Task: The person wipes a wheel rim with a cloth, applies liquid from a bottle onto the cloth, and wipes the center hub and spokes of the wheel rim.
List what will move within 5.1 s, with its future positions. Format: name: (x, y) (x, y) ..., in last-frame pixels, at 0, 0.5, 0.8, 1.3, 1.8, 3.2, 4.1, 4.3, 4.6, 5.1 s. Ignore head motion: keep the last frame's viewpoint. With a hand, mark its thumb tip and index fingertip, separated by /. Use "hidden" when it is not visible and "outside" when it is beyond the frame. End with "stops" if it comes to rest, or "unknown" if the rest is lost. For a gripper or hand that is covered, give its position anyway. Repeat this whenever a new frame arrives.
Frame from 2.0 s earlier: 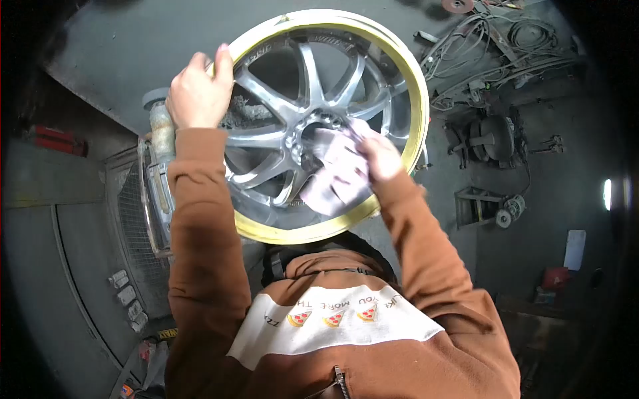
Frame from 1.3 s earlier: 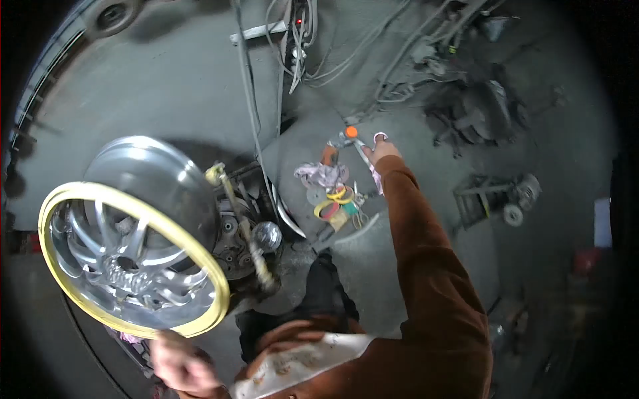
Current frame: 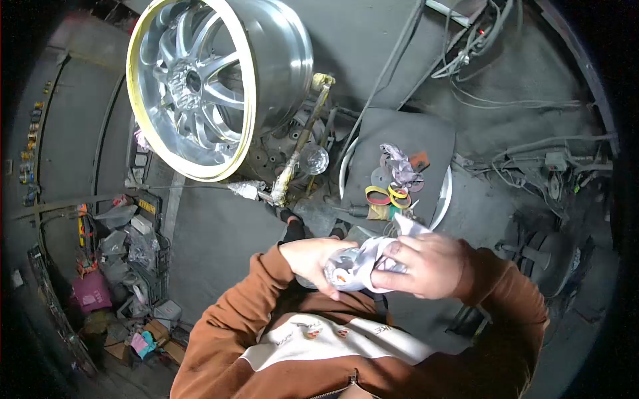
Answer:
pink and gray tie-dye cloth: (386, 254) (362, 216) (384, 204) (374, 240) (383, 227) (394, 245) (427, 244) (434, 233) (447, 225) (453, 250)
clear plastic bottle: (341, 269) (316, 247) (316, 209) (320, 202) (317, 204) (364, 242) (418, 146) stops
orange bottle cap: (448, 193) (406, 210) (380, 220) (371, 235) (380, 216) (392, 238) (421, 145) (421, 148) (427, 146) (427, 146)
left hand: (336, 301)/(360, 266) (317, 271)/(326, 236) (329, 221)/(326, 203) (331, 199)/(328, 198) (328, 202)/(325, 199) (357, 259)/(364, 234) (424, 155)/(419, 135) (413, 159)/(412, 138) (440, 200)/(440, 171) (478, 223)/(483, 225)
right hand: (389, 286)/(375, 266) (374, 247)/(357, 234) (380, 233)/(383, 208) (367, 246)/(375, 223) (374, 229)/(387, 204) (383, 243)/(397, 233) (438, 256)/(435, 251) (445, 258)/(442, 253) (470, 240)/(464, 228) (451, 279)/(442, 264)

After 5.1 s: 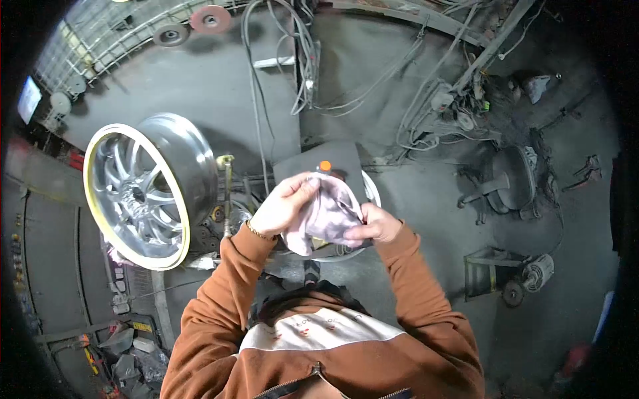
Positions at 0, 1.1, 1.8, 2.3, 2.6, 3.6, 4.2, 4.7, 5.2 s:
pink and gray tie-dye cloth: (326, 212) (180, 310) (179, 377) (225, 307) (248, 223) (244, 236) (123, 204) (124, 223) (124, 222)
left hand: (317, 184)/(331, 183) (134, 302)/(140, 292) (160, 358)/(148, 343) (224, 314)/(225, 309) (189, 302)/(189, 304) (140, 283)/(144, 288) (93, 215)/(101, 214) (94, 212)/(100, 216) (86, 189)/(89, 196)
right hand: (347, 234)/(337, 230) (233, 295)/(226, 291) (178, 370)/(181, 368) (214, 282)/(212, 277) (249, 226)/(247, 224) (234, 217)/(242, 214) (122, 199)/(123, 192) (126, 197)/(128, 188) (126, 197)/(131, 194)

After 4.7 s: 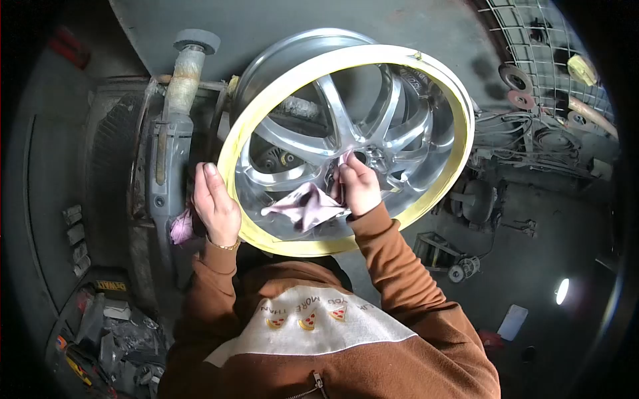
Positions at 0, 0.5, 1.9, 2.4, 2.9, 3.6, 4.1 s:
pink and gray tie-dye cloth: (312, 202) (313, 201) (340, 179) (347, 173) (386, 140) (342, 176) (352, 175)
left hand: (209, 165)/(217, 175) (241, 105)/(230, 126) (286, 70)/(263, 87) (288, 69)/(264, 85) (284, 68)/(259, 83) (285, 81)/(275, 74) (282, 71)/(263, 81)
right hand: (344, 164)/(342, 146) (345, 164)/(336, 154) (358, 164)/(359, 155) (359, 169)/(362, 154) (383, 149)/(374, 137) (355, 161)/(355, 157) (364, 172)/(364, 147)

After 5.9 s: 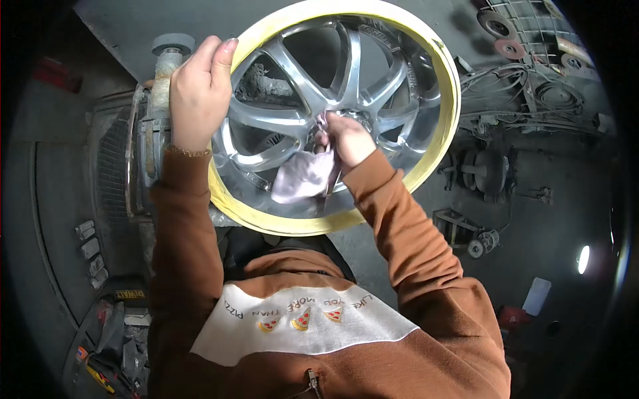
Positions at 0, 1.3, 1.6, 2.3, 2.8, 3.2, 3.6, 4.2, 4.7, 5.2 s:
silver wheel rim with yellow taped edge: (333, 120) (339, 95) (342, 95) (324, 93) (319, 104) (324, 117) (320, 119) (326, 121) (337, 122) (338, 125)
pink and gray tie-dye cloth: (307, 172) (302, 166) (331, 156) (306, 159) (322, 162) (322, 162) (306, 155) (305, 166) (301, 165) (315, 153)
left hand: (232, 41)/(221, 58) (295, 16)/outside (286, 12)/outside (289, 10)/outside (288, 21)/outside (292, 19)/(312, 9) (300, 10)/(322, 6) (297, 9)/(308, 3) (307, 11)/(312, 9) outside/(307, 1)
right hand: (324, 128)/(315, 123) (330, 128)/(326, 119) (343, 135)/(346, 112) (334, 125)/(324, 114) (342, 129)/(342, 115) (340, 139)/(346, 108) (346, 138)/(342, 114) (343, 144)/(343, 117) (340, 127)/(341, 118) (342, 135)/(341, 113)

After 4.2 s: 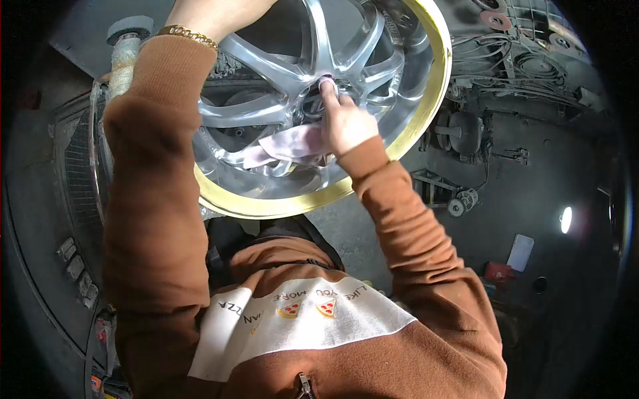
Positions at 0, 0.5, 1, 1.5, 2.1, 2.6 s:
silver wheel rim with yellow taped edge: (319, 95) (335, 95) (337, 98) (331, 103) (340, 104) (333, 106)
pink and gray tie-dye cloth: (290, 144) (285, 143) (299, 129) (310, 162) (312, 96) (312, 146)
right hand: (330, 116)/(328, 88) (325, 99)/(325, 89) (328, 107)/(326, 83) (336, 127)/(330, 98) (299, 105)/(294, 94) (312, 112)/(319, 86)

